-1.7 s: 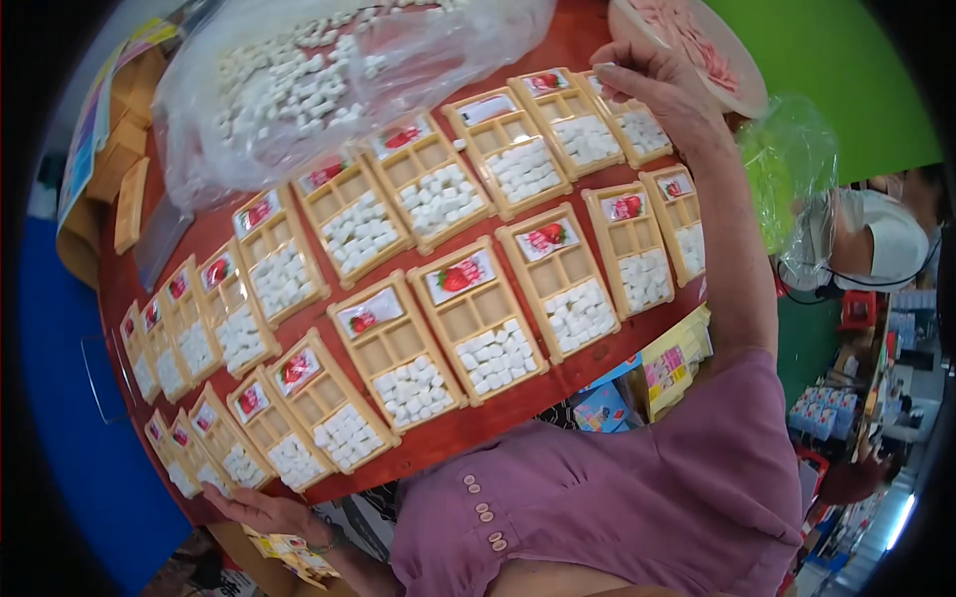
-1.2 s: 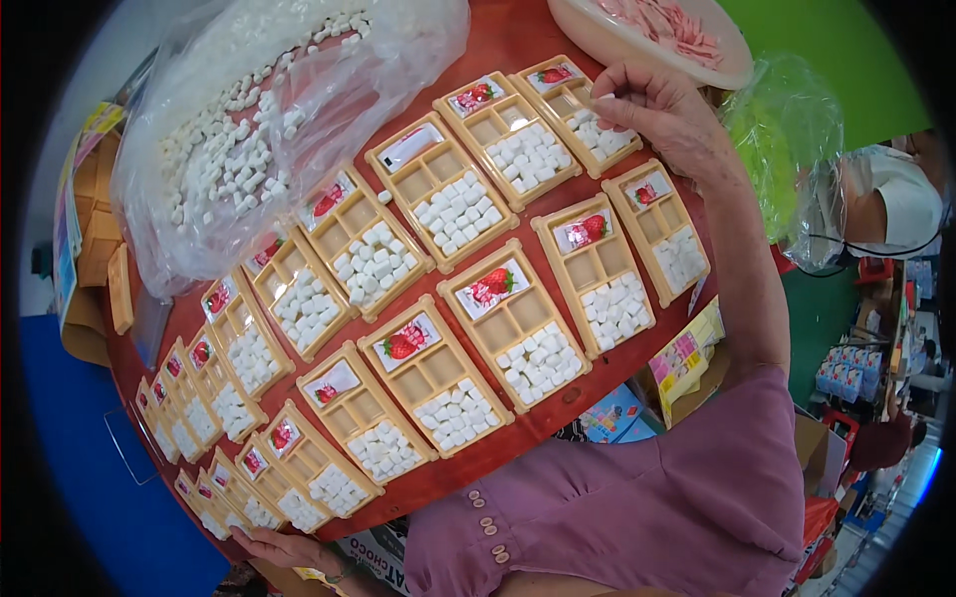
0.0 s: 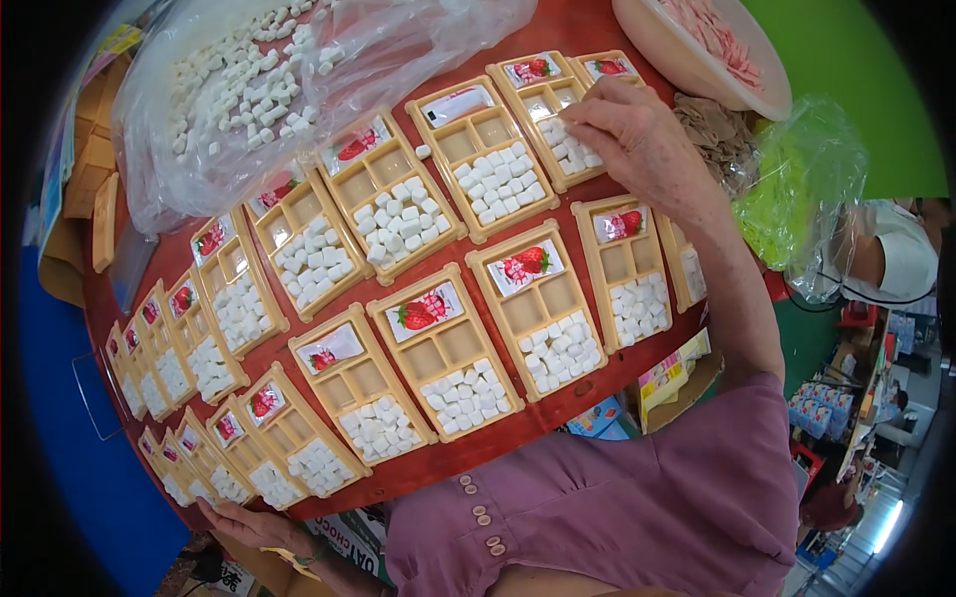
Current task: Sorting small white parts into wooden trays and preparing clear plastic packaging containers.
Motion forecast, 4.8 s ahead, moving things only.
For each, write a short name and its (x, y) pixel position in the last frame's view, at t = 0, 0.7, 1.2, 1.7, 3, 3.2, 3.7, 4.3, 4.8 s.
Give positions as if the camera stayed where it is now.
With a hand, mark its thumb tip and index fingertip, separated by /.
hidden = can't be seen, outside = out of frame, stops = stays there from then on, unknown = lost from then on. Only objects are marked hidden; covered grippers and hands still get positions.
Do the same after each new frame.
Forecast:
stack of clear plastic lids: (131, 264) (131, 264) (131, 264) (155, 224) (302, 551) (362, 506) (443, 469) (492, 441) (534, 467)
left hand: (216, 509)/(198, 498) (240, 496)/(208, 502) (96, 331)/(87, 320) (160, 258)/(146, 202) (245, 585)/(292, 449) (284, 539)/(358, 419) (348, 481)/(470, 396) (430, 456)/(520, 372) (564, 522)/(568, 422)
right hand: (577, 131)/(572, 114) (326, 62)/(313, 35) (353, 205)/(368, 196) (548, 322)/(548, 295) (553, 450)/(563, 441) (717, 294)/(717, 273) (704, 138)/(710, 128) (741, 166)/(743, 153) (547, 526)/(545, 513)

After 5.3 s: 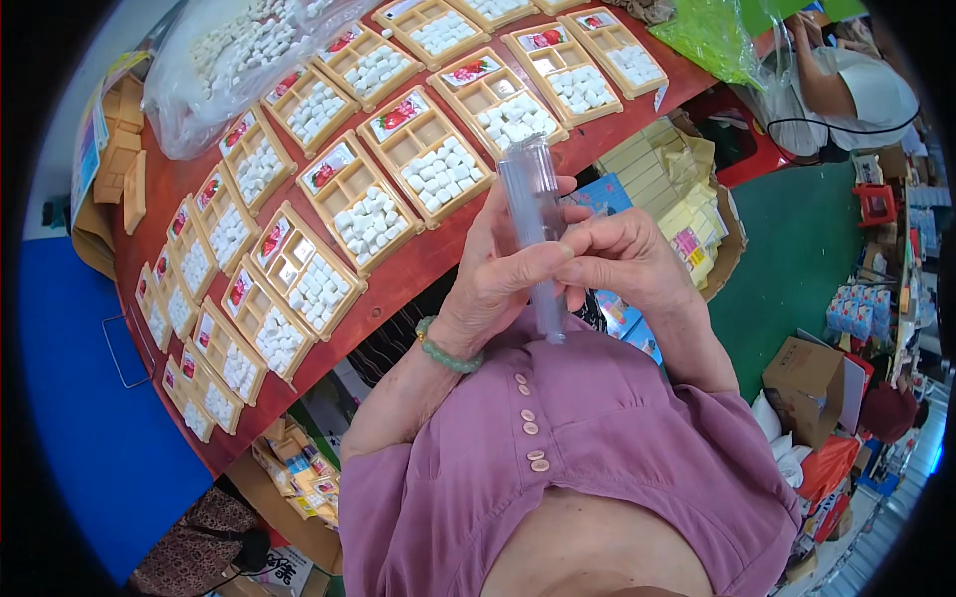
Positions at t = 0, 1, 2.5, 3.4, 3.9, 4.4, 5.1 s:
stack of clear plastic lids: (535, 231) (559, 233) (576, 258) (537, 264) (547, 268) (546, 280) (555, 284)
clear plastic lid: hidden (593, 231) (637, 219) (619, 217) (622, 256) (598, 332) (620, 274)
left hand: (560, 252)/(552, 167) (603, 245)/(559, 167) (606, 254)/(596, 209) (564, 292)/(557, 200) (577, 289)/(573, 209) (570, 300)/(569, 234) (581, 297)/(587, 245)
right hand: (564, 272)/(549, 270) (618, 253)/(607, 250) (678, 221)/(671, 219) (668, 212)/(667, 209) (661, 246)/(650, 243) (615, 348)/(606, 336) (649, 286)/(659, 289)

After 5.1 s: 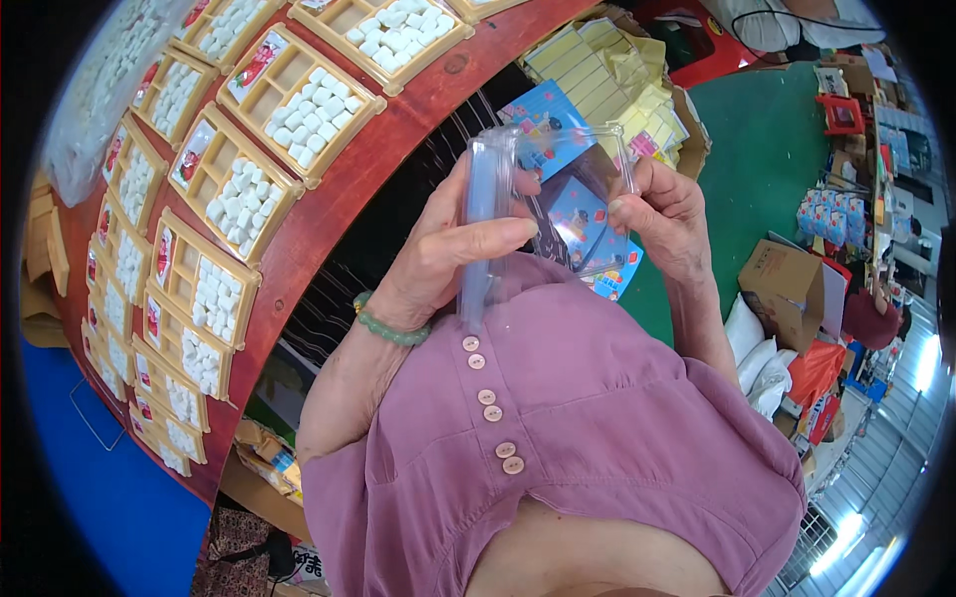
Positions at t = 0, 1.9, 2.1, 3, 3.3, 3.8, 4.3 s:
stack of clear plastic lids: (485, 221) (473, 205) (488, 214) (492, 227) (497, 207) (490, 207) (490, 195)
clear plastic lid: (571, 194) (541, 210) (554, 226) (567, 201) (545, 209) (563, 65) outside
left hand: (519, 234)/(522, 163) (488, 225)/(525, 164) (495, 234)/(534, 175) (502, 200)/(530, 178) (538, 217)/(533, 154) (521, 210)/(524, 172) (513, 199)/(521, 168)
right hand: (610, 206)/(624, 209) outside outside (579, 239)/(575, 230) (557, 231)/(573, 228) (617, 177)/(619, 158) outside

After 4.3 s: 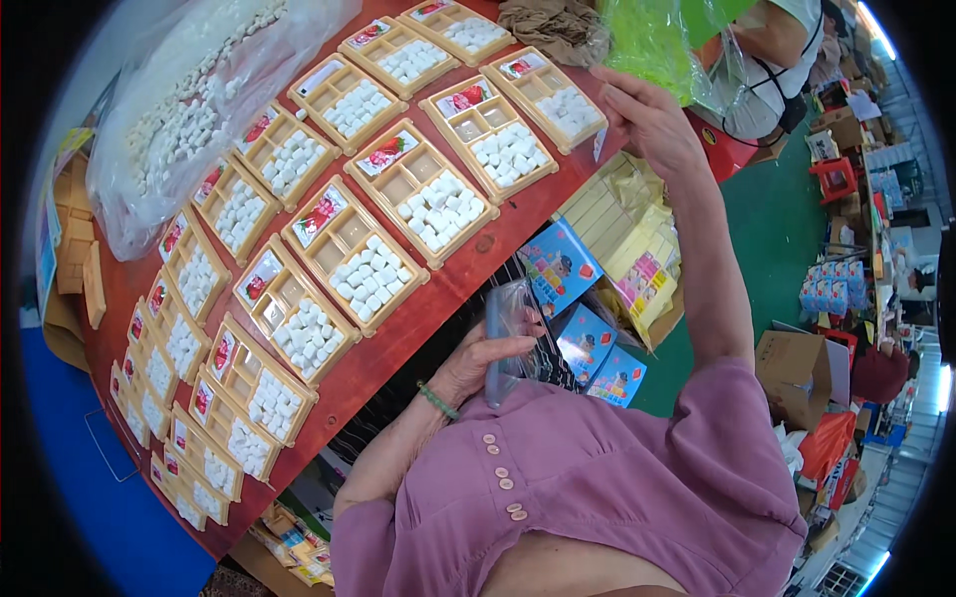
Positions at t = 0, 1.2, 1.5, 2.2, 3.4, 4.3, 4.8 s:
stack of clear plastic lids: (508, 337) (504, 336) (504, 335) (524, 334) (534, 334) (529, 315) (521, 285)
clear plastic lid: (580, 112) (551, 100) (544, 99) hidden (562, 113) (559, 102) (561, 100)
left hand: (527, 343)/(534, 312) (520, 344)/(527, 308) (520, 343)/(527, 306) (548, 344)/(550, 294) (563, 357)/(561, 275) (574, 307)/(557, 253) (589, 278)/(532, 219)
right hand: (606, 88)/(592, 70) (569, 73)/(568, 60) (559, 67)/(556, 47) (529, 82)/(520, 51) (570, 102)/(559, 73) (587, 125)/(586, 84) (571, 318)/(560, 254)

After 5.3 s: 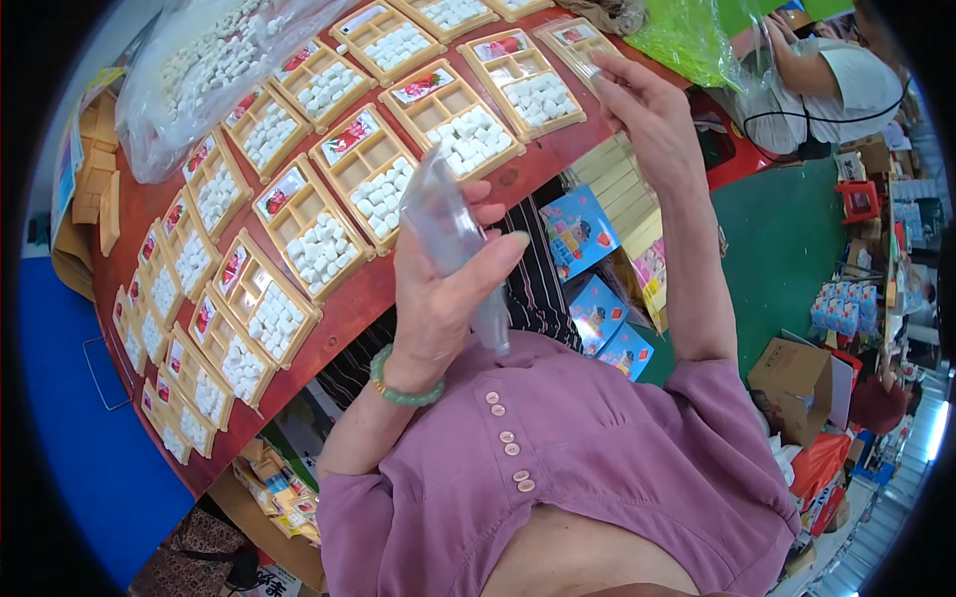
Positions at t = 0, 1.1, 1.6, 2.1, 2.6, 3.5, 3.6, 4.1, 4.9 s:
stack of clear plastic lids: (453, 246) (425, 262) (427, 262) (427, 263) (426, 263) (445, 272) (441, 275) (421, 276) (438, 270)
clear plastic lid: (590, 78) (534, 79) (534, 81) (508, 70) (518, 74) (552, 81) (545, 82) (554, 74) (554, 74)
tan compartment tray with white pieces: (521, 82) (521, 82) (521, 82) (521, 82) (520, 76) (553, 84) (546, 85) (556, 77) (556, 77)
left hand: (510, 241)/(468, 173) (466, 284)/(458, 200) (472, 294)/(456, 193) (472, 304)/(454, 195) (469, 303)/(454, 195) (361, 228)/(474, 194) (361, 228)/(473, 195) (377, 243)/(475, 213) (447, 249)/(471, 206)
right hand: (597, 81)/(592, 58) (552, 59)/(559, 47) (558, 50)/(564, 37) (514, 64)/(517, 31) (511, 76)/(520, 45) (537, 71)/(547, 33) (537, 74)/(546, 35) (443, 331)/(442, 314) (485, 296)/(473, 303)

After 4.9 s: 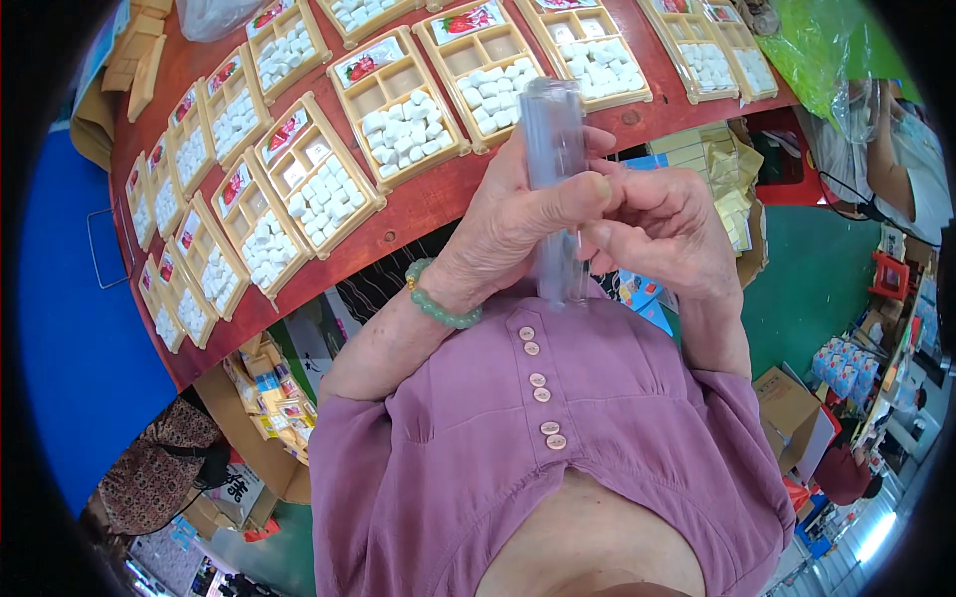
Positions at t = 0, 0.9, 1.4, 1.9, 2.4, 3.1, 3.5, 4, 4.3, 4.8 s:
stack of clear plastic lids: (554, 187) (486, 164) (471, 179) (466, 179) (458, 182) (478, 176) (473, 195) (495, 166) (488, 124) (465, 165)
clear plastic lid: hidden (612, 96) (583, 50) (585, 52) (565, 39) (594, 39) (623, 46) stops
tan compartment tray with white pieces: (586, 48) (586, 48) (586, 48) (586, 48) (586, 48) (598, 45) (624, 48) stops
left hand: (594, 166)/(600, 133) (566, 179)/(504, 81) (539, 206)/(498, 96) (532, 205)/(497, 99) (525, 212)/(489, 100) (455, 158)/(521, 102) (365, 175)/(521, 114) (399, 124)/(539, 91) (457, 89)/(541, 81) (431, 127)/(509, 98)
right hand: (595, 231)/(579, 234) (661, 74)/(657, 40) (625, 35)/(628, 14) (631, 38)/(634, 20) (575, 25)/outside (583, 41)/(585, 3) (769, 263)/(643, 122) (710, 169)/(718, 173) (530, 220)/(530, 177) (505, 210)/(493, 213)

